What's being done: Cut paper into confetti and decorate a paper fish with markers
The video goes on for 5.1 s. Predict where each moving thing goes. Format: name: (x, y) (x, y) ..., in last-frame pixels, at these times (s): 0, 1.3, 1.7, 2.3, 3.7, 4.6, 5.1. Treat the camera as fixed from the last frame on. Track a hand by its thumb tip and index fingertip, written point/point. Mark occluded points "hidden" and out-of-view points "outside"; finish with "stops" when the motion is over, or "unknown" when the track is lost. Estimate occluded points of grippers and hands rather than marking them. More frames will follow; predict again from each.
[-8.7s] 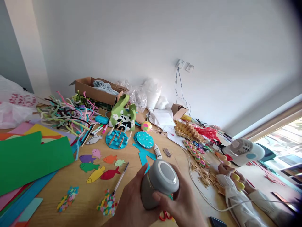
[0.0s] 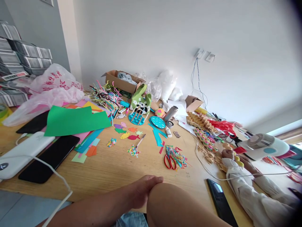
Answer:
small white glue bottle: (168, 132) (168, 132) (168, 132) (176, 129) (150, 154) (144, 147) (145, 153)
slim pen with dark cap: (141, 141) (141, 141) (141, 141) (141, 141) (145, 139) (148, 134) (148, 134)
left hand: (159, 180)/(164, 191) (133, 151)/(134, 148) (129, 146)/(128, 142) (126, 143)/(127, 142) (127, 146)/(125, 143) stops

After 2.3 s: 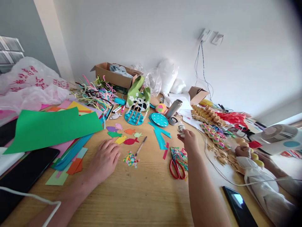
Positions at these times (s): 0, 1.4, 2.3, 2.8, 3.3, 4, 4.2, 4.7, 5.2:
small white glue bottle: (182, 129) (151, 164) (142, 155) (145, 163) (145, 161) (141, 158) (152, 155) (162, 156) (161, 157)
yellow paper fish: (121, 140) (121, 140) (121, 140) (121, 140) (121, 140) (121, 140) (121, 140) (115, 151) (112, 168)
slim pen with dark cap: (141, 146) (144, 145) (147, 139) stops
left hand: (119, 152)/(122, 149) (122, 155)/(120, 151) (122, 157)/(120, 153) (122, 157)/(120, 153) (122, 157)/(120, 153) (122, 157)/(120, 153) (122, 157)/(120, 154) (123, 166)/(117, 159) (113, 190)/(112, 176)
right hand: (183, 128)/(183, 130) (151, 154)/(143, 144) (142, 148)/(133, 138) (145, 153)/(136, 142) (146, 152)/(136, 142) (144, 151)/(135, 142) (151, 147)/(143, 141) (162, 150)/(154, 143) (161, 151)/(153, 145)

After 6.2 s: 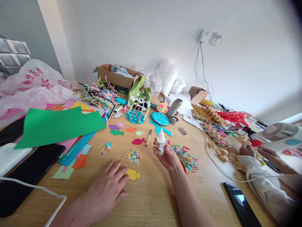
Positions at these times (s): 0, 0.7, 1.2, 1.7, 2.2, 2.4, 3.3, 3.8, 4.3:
yellow paper fish: (133, 175) (132, 174) (125, 171) stops
light green paper fish: (139, 133) (139, 133) (139, 133) (139, 133) (139, 133) (139, 133) (139, 133) (139, 133) (132, 135)
left hand: (129, 193)/(130, 179) (129, 195)/(129, 178) (124, 189)/(122, 175) (123, 183)/(122, 173) (124, 165)/(125, 165) (118, 162)/(122, 164) (112, 168)/(127, 161) (112, 164)/(126, 158) (113, 164)/(125, 159)
right hand: (165, 145)/(157, 141) (157, 142)/(161, 141) (154, 144)/(160, 142) (144, 153)/(138, 147) (136, 157)/(130, 149) (140, 158)/(132, 149) (133, 143)/(131, 142) (145, 135)/(140, 135) (135, 141)/(133, 143)

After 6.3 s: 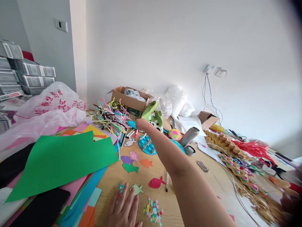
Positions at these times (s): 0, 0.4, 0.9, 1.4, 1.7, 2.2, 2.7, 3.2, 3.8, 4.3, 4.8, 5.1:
white marker with pink tip: (136, 134) (136, 134) hidden hidden hidden (145, 149) (133, 203) (131, 203) (127, 196) (126, 195) outside outside
pink marker cap: hidden hidden hidden hidden hidden (151, 164) (150, 218) (148, 218) (163, 219) (178, 216) (186, 226) (186, 226)
left hand: (138, 216)/(137, 196) (142, 219)/(138, 199) (139, 218)/outside (137, 215)/outside (138, 216)/outside (139, 219)/(142, 222) (141, 207)/(138, 201) (144, 210)/(140, 211) (133, 197)/(131, 193) (132, 193)/(128, 197) outside outside

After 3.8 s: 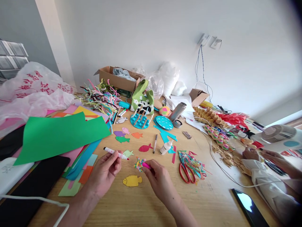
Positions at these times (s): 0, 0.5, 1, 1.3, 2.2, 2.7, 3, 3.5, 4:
white marker with pink tip: (116, 153) (116, 154) (130, 172) (132, 175) (141, 143) (137, 145) stops
pink marker cap: (146, 166) (161, 166) (161, 167) (161, 167) hidden hidden hidden hidden hidden
left hand: (120, 152)/(121, 152) (120, 151)/(119, 155) (137, 176)/(133, 183) (137, 176)/(129, 184) (128, 166)/(129, 157) (131, 168)/(129, 158) stops
right hand: (143, 166)/(143, 170) (163, 167)/(161, 163) (131, 169)/(129, 176) (128, 164)/(134, 173) (144, 140)/(141, 142) (133, 145)/(135, 146) stops

